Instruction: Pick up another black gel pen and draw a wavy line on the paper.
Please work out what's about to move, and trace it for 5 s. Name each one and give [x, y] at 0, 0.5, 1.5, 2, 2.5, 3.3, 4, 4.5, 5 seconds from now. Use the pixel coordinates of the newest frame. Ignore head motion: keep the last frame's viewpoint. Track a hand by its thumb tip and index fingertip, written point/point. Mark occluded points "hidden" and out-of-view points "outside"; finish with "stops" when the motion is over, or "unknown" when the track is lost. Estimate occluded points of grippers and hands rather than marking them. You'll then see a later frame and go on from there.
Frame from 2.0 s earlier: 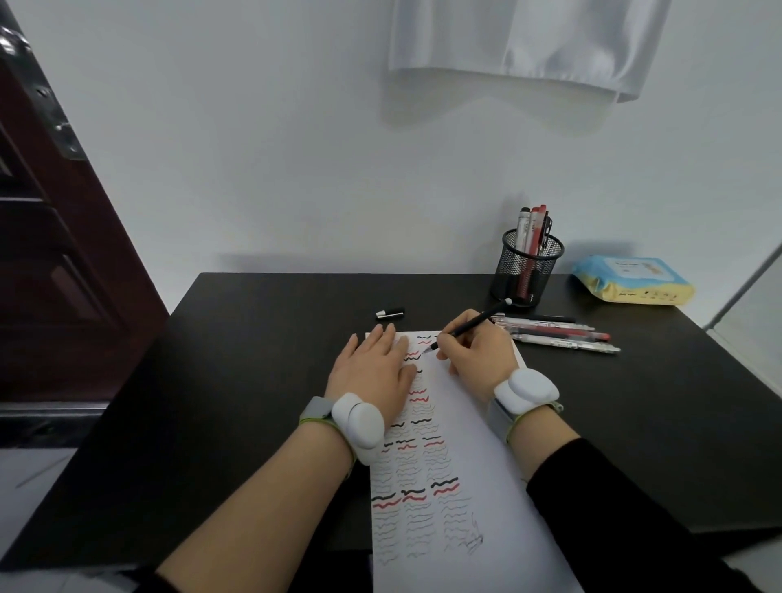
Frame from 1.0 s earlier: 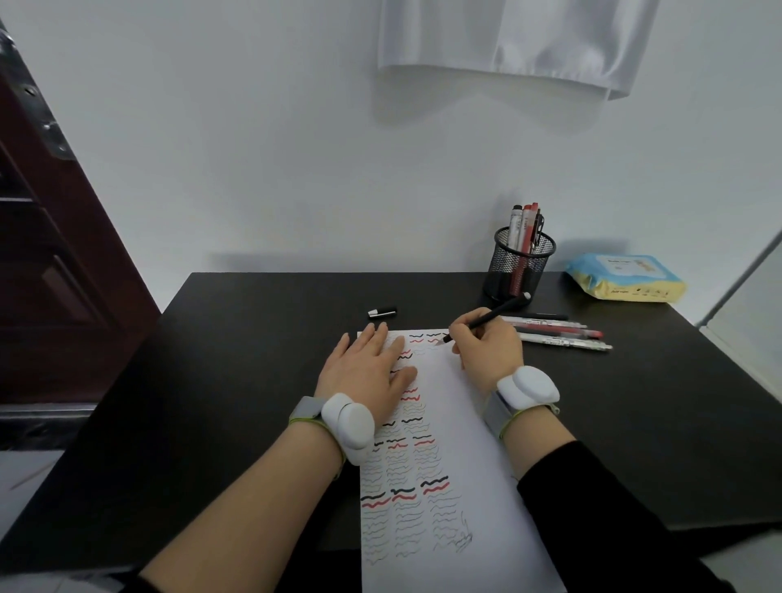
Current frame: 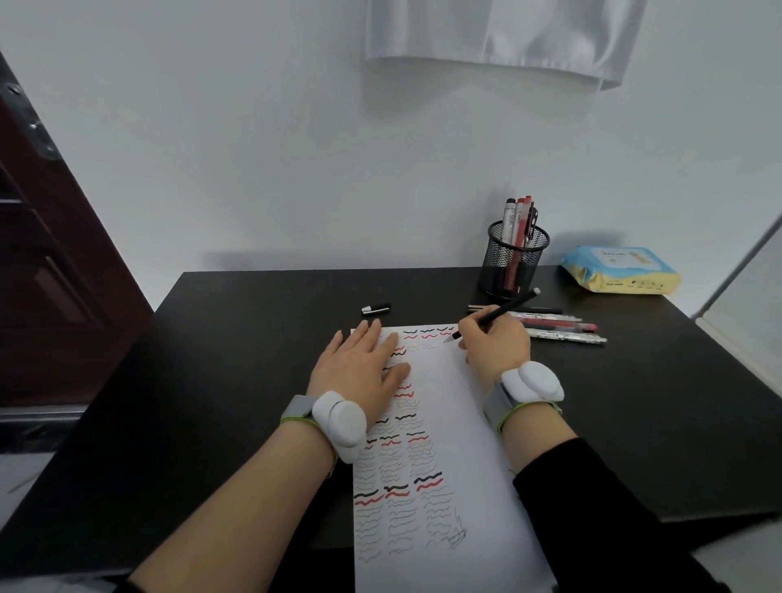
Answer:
black gel pen: [494, 315] [493, 316] [508, 307] [476, 298] [470, 296] [476, 298] [465, 301] stops
black pen cap: [376, 309] [376, 309] [377, 309] [377, 308] [383, 300] [409, 321] [420, 319] [420, 320] [426, 309]
left hand: [406, 357]/[397, 322] [406, 357]/[397, 322] [365, 328]/[372, 306] [379, 308]/[363, 298] [380, 304]/[370, 304] [404, 329]/[398, 323] [412, 326]/[413, 319] [411, 326]/[418, 319] [416, 307]/[424, 305]
right hand: [470, 319]/[465, 330] [470, 321]/[467, 333] [479, 303]/[475, 309] [461, 291]/[462, 295] [462, 295]/[459, 289] [476, 285]/[469, 292] [456, 291]/[451, 297] [496, 279]/[478, 289] [504, 280]/[486, 293]

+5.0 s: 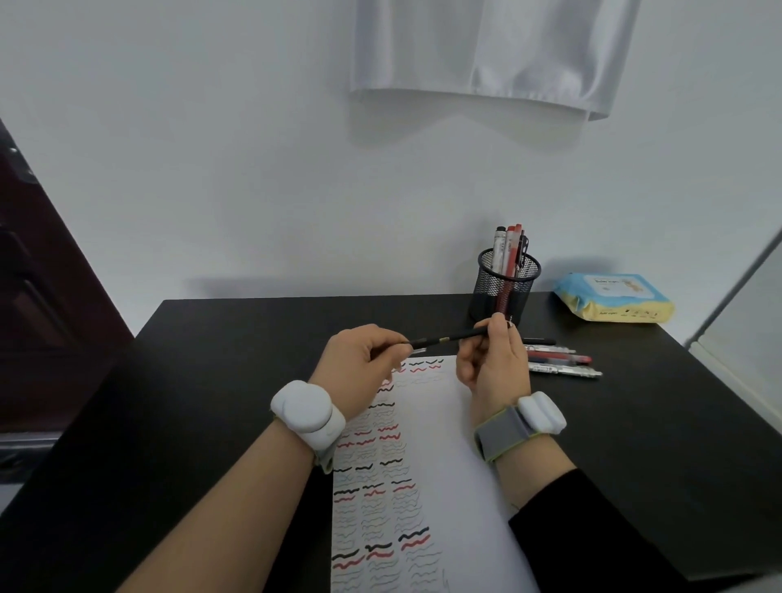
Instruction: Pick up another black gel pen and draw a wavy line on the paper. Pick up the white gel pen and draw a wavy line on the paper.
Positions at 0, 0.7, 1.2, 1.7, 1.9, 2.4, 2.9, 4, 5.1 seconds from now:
black gel pen: [455, 337] [483, 320] [580, 213] [522, 246] [516, 255] [512, 273] stops
black pen cap: [414, 345] [439, 317] [538, 241] hidden hidden hidden hidden hidden hidden
white gel pen: [557, 369] [557, 369] [557, 369] [557, 369] [557, 369] [557, 369] [557, 369] [502, 365] [464, 359]
left hand: [404, 343]/[412, 340] [421, 371]/[394, 327] [441, 396]/[409, 343] [440, 396]/[408, 343] [441, 395]/[409, 342] [441, 395]/[409, 343] [441, 396]/[408, 344] [418, 368]/[399, 321] [443, 409]/[444, 368]
right hand: [495, 314]/[477, 328] [495, 315]/[484, 314] [579, 202]/[573, 206] [517, 232]/[543, 188] [508, 250]/[516, 219] [534, 263]/[554, 230] [565, 348]/[570, 345] [518, 369]/[516, 371] [485, 327]/[508, 302]

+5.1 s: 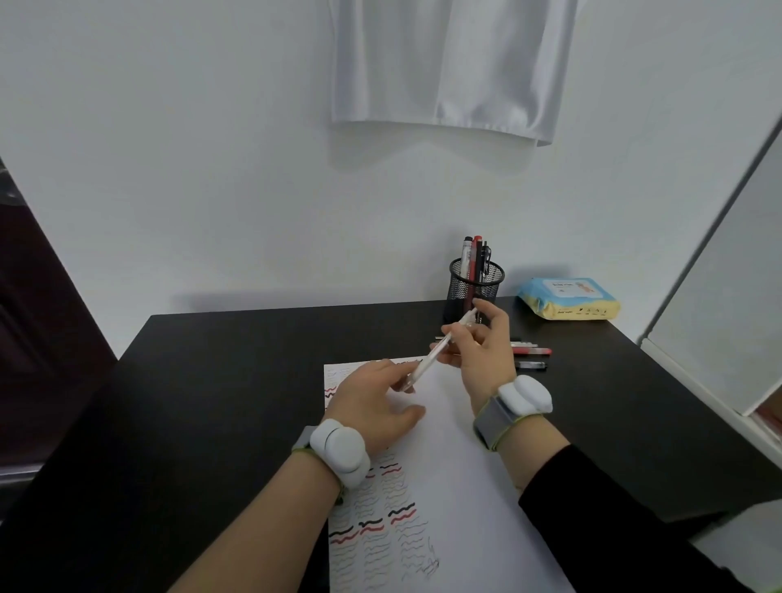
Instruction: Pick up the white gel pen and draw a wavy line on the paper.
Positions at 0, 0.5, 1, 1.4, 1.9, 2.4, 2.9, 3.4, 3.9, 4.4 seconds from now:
white gel pen: [439, 348] [451, 340] [448, 337] [451, 350] [435, 358] [428, 360] [439, 356] [444, 357] [447, 354] [465, 351]
left hand: [422, 398]/[422, 362] [416, 388]/[412, 365] [404, 369]/[401, 362] [369, 373]/[363, 347] stops
right hand: [457, 324]/[476, 301] [471, 319]/[487, 305] [422, 332]/[409, 344] [411, 356]/[413, 353] [398, 375]/[401, 377] [394, 375]/[399, 378] [408, 371]/[410, 374] [415, 371]/[415, 376] [419, 370]/[418, 375] [435, 365]/[433, 370]

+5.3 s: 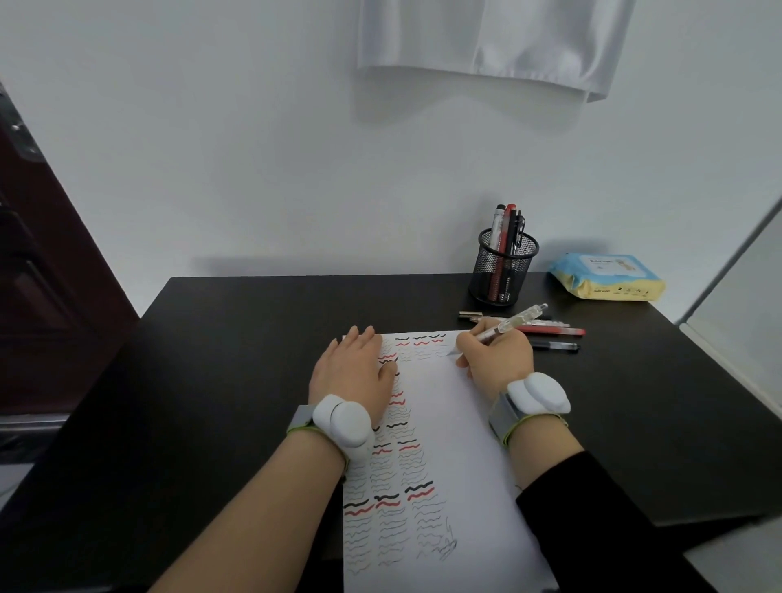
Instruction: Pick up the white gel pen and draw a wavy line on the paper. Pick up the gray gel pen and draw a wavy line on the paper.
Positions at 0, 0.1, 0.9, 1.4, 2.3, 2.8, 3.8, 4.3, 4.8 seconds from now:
white gel pen: [499, 329] [500, 329] [466, 328] [450, 315] [453, 329] [454, 318] [569, 209] [522, 247] [522, 247]
left hand: [392, 352]/[379, 321] [392, 352]/[379, 321] [408, 351]/[404, 314] [416, 350]/[410, 350] [421, 366]/[415, 362] [420, 355]/[413, 355] [467, 351]/[443, 313] stops
right hand: [467, 340]/[465, 347] [468, 339]/[466, 345] [433, 329]/[427, 331] [441, 302]/[474, 276] [458, 304]/[495, 281] [457, 302]/[492, 274] [576, 204]/[614, 162] [548, 230]/[547, 209] [537, 322]/[540, 320]

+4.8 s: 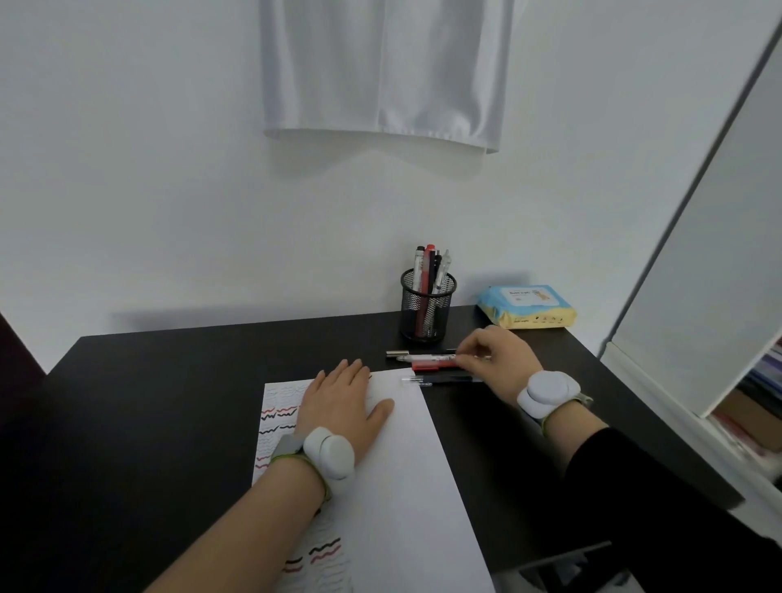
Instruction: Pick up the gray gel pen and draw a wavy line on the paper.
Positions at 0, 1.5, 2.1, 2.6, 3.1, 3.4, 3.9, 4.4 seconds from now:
gray gel pen: [448, 379] [384, 372] [388, 368] [380, 386] [388, 379] [391, 374] [460, 360] [444, 355]
clear pen cap: [417, 380] [344, 382] [348, 387] [341, 408] [330, 405] [323, 403] [311, 400] hidden
left hand: [389, 391]/[368, 356] [340, 388]/[348, 361] [357, 384]/[361, 367] [359, 404]/[356, 396] [364, 397]/[362, 412] [362, 391]/[368, 414] [326, 387]/[320, 397] [309, 393]/[306, 393]
right hand: [455, 357]/[458, 354] [411, 344]/[406, 362] [381, 348]/[379, 368] [375, 364]/[376, 384] [387, 355]/[387, 378] [385, 354]/[387, 374] [453, 341]/[456, 360] [442, 334]/[424, 354]

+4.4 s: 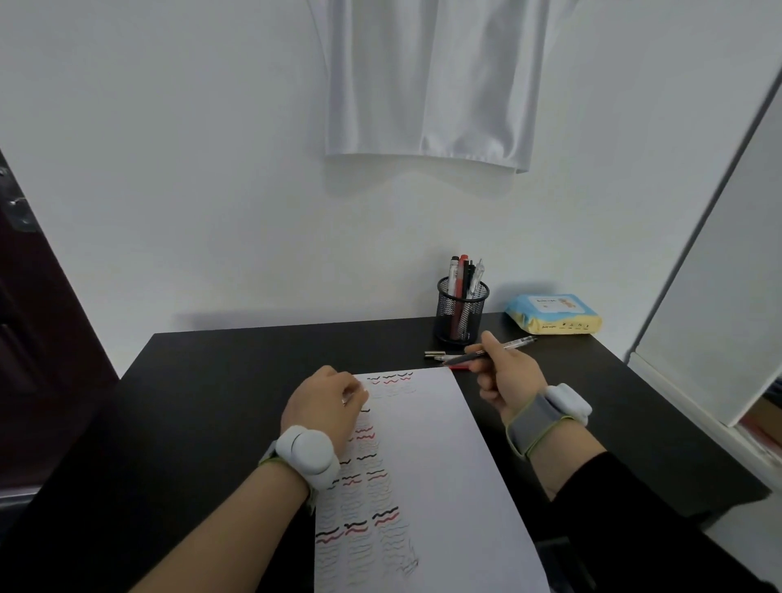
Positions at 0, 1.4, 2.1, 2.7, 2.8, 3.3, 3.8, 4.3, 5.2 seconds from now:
gray gel pen: [485, 352] [407, 374] [410, 373] [419, 369] [427, 367] [421, 372] [424, 370] [428, 369] [437, 368]
right hand: [482, 334]/[465, 351] [385, 373]/[387, 382] [389, 374]/[392, 383] [400, 371]/[400, 379] [407, 369]/[405, 377] [404, 373]/[401, 381] [407, 374]/[404, 381] [411, 371]/[407, 378] [419, 371]/[416, 379]

